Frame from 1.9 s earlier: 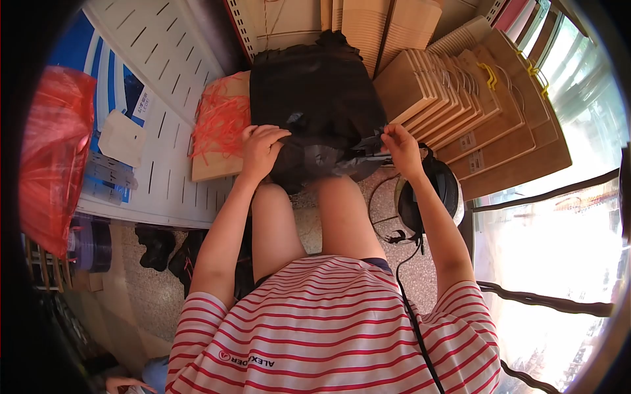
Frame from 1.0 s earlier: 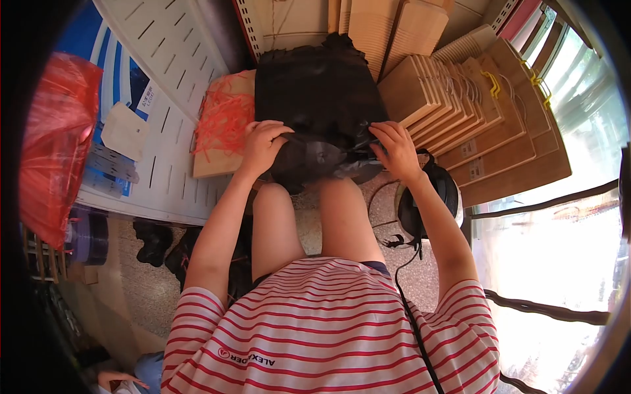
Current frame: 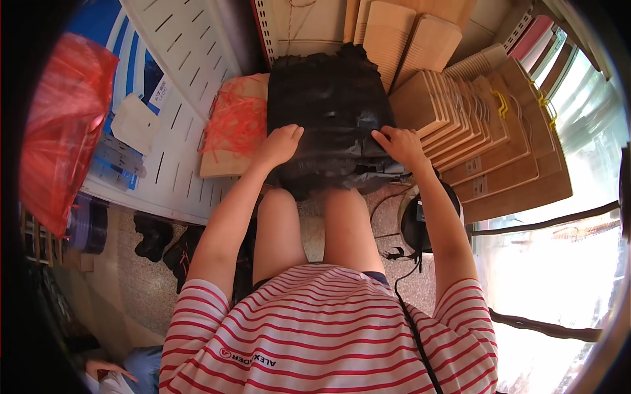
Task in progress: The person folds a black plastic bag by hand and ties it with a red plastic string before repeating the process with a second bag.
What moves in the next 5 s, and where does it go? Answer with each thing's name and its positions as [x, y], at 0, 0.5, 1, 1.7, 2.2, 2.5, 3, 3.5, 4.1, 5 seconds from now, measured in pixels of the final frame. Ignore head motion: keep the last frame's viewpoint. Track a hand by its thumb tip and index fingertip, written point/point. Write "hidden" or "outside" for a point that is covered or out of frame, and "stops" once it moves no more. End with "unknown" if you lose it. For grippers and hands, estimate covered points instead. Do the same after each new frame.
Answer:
black plastic bag: [330, 118] [329, 118] [330, 116] [326, 149] [331, 155] [329, 157] [336, 161] [325, 160] stops
left hand: [302, 129]/[296, 135] [299, 133]/[295, 136] [311, 138]/[307, 149] [302, 174]/[307, 203] [294, 169]/[288, 160] [294, 172]/[287, 160] [315, 190]/[312, 165] [293, 185]/[281, 171] [325, 210]/[350, 188] [297, 195]/[289, 182]
right hand: [377, 136]/[385, 135] [360, 134]/[369, 143] [355, 152]/[358, 168] [365, 163]/[360, 167] [374, 173]/[367, 172] [373, 176]/[368, 174] [376, 179]/[371, 178] [370, 175]/[365, 174] [369, 185]/[365, 183] [368, 164]/[363, 160]

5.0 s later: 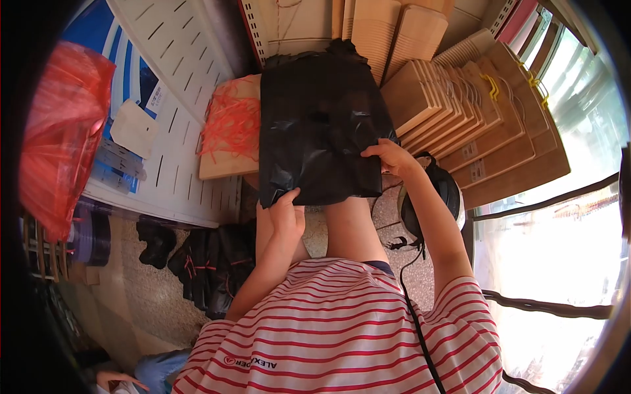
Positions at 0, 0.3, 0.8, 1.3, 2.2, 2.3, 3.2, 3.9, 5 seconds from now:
black plastic bag: [321, 150] [321, 150] [318, 148] [317, 135] [319, 125] [319, 124] [325, 132] [336, 137] [320, 180]
left hand: [295, 187]/[286, 175] [292, 184]/[282, 171] [279, 177]/[278, 167] [282, 161]/[272, 154] [310, 150]/[304, 132] [321, 152]/[313, 127] [335, 157]/[334, 153] [327, 168]/[312, 144] [297, 198]/[282, 175]
right hand: [362, 152]/[358, 150] [363, 155]/[367, 149] [356, 152]/[377, 139] [358, 130]/[368, 106] [319, 104]/[316, 103] [328, 105]/[323, 104] [337, 125]/[343, 118] [361, 136]/[373, 132] [364, 186]/[353, 164]

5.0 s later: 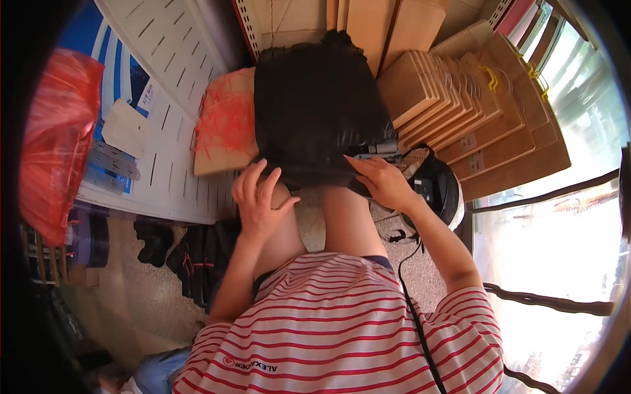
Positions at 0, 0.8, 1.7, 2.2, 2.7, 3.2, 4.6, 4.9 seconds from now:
black plastic bag: [315, 174] [318, 228] [333, 219] [331, 216] [325, 221] [320, 194] [339, 177] [327, 174]
left hand: [291, 193]/[275, 170] [279, 229]/[271, 221] [315, 232]/[298, 213] [315, 232]/[303, 213] [305, 240]/[289, 221] [284, 187]/[237, 163] [283, 158]/[294, 145] [306, 172]/[322, 166]
right hand: [361, 179]/[349, 157] [359, 223]/[358, 211] [368, 222]/[370, 207] [363, 224]/[362, 198] [361, 221]/[355, 199] [342, 209]/[337, 194] [350, 170]/[337, 166] [339, 164]/[328, 159]

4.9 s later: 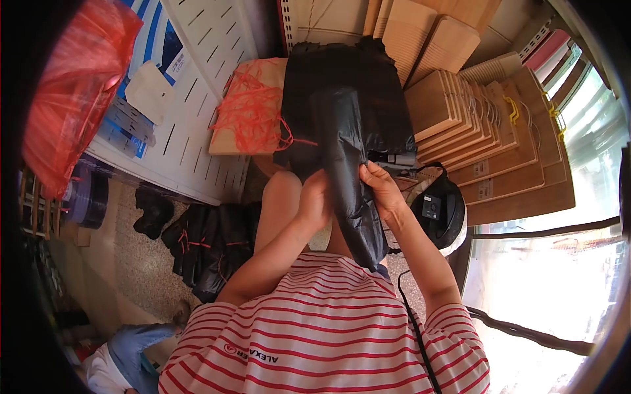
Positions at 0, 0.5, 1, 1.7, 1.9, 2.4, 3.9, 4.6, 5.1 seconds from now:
black plastic bag: [348, 175] [390, 155] [372, 140] [376, 130] [377, 137] [381, 138] [383, 141] [380, 140] [376, 142]
red plastic string: [301, 141] [322, 123] [315, 110] [379, 105] [367, 119] [381, 113] [378, 122] stops
left hand: [329, 169]/[345, 166] [254, 105]/[261, 100] [357, 145]/[361, 127] [366, 109]/[356, 115] [381, 98]/[369, 102] [382, 111]/[382, 105] [367, 119]/[367, 116] [372, 109]/[378, 97] [373, 121]/[372, 107]
right hand: [361, 167]/[352, 160] [406, 139]/[398, 136] [381, 114]/[372, 111] [385, 106]/[386, 97] [379, 117]/[379, 112] [380, 113]/[371, 119] [388, 113]/[388, 116] [381, 121]/[377, 118] [387, 116]/[388, 110]

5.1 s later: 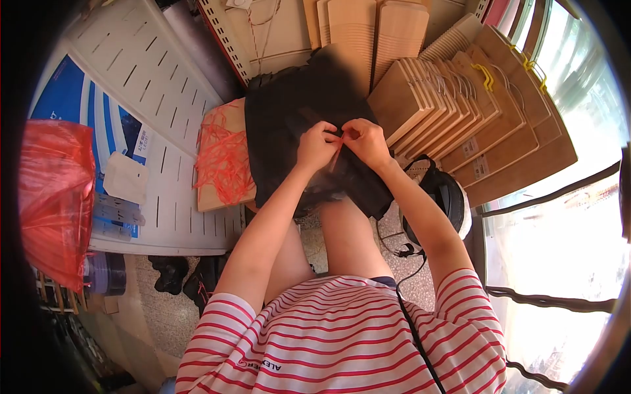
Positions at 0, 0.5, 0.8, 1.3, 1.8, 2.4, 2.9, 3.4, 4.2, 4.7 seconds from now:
black plastic bag: [345, 163] [344, 161] [342, 163] [293, 217] [205, 277] hidden hidden hidden hidden hidden
red plastic string: [340, 141] [343, 141] [339, 144] [294, 208] [201, 274] hidden hidden hidden hidden hidden
black plastic bag: [301, 110] [301, 110] [301, 110] [301, 110] [301, 110] [311, 134] [317, 133] [317, 124] [312, 119] [311, 140]
left hand: [337, 142]/[333, 127] [328, 136]/[329, 131] [316, 147]/[311, 136] [256, 200]/[270, 193] [174, 269]/[180, 267] [285, 207]/[281, 189] [337, 171]/[336, 158] [326, 144]/[324, 138] [327, 125]/[319, 125] [325, 177]/[330, 166]
right hand: [347, 133]/[346, 127] [357, 137]/[359, 135] [346, 155]/[359, 155] [301, 231]/[305, 207] [347, 200]/[347, 190] [380, 152]/[374, 147] [401, 149]/[395, 143] [383, 136]/[365, 149] [374, 99]/[353, 114] [379, 121]/[353, 137]

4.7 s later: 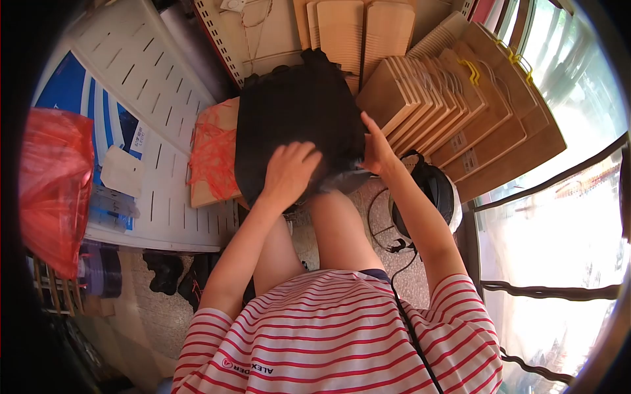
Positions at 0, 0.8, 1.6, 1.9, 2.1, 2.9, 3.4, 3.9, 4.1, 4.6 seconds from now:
black plastic bag: [299, 133] [289, 173] [296, 188] [296, 189] [297, 188] [294, 193] [296, 200] [295, 203] [296, 202] [290, 208]
left hand: [312, 167]/[316, 156] [275, 207]/[274, 195] [257, 229]/[267, 225] [257, 230]/[268, 225] [256, 230]/[267, 225] [252, 231]/[262, 226] [251, 235]/[255, 227] [248, 239]/[242, 225] [246, 235]/[246, 226] [244, 233]/[244, 228]
right hand: [364, 113]/[340, 130] [332, 209]/[326, 201] [380, 153]/[391, 148] [384, 160]/[386, 162] [387, 161]/[392, 160] [365, 174]/[368, 184] [363, 196]/[370, 203] [368, 194]/[372, 192] [374, 186]/[366, 189] [375, 179]/[396, 166]

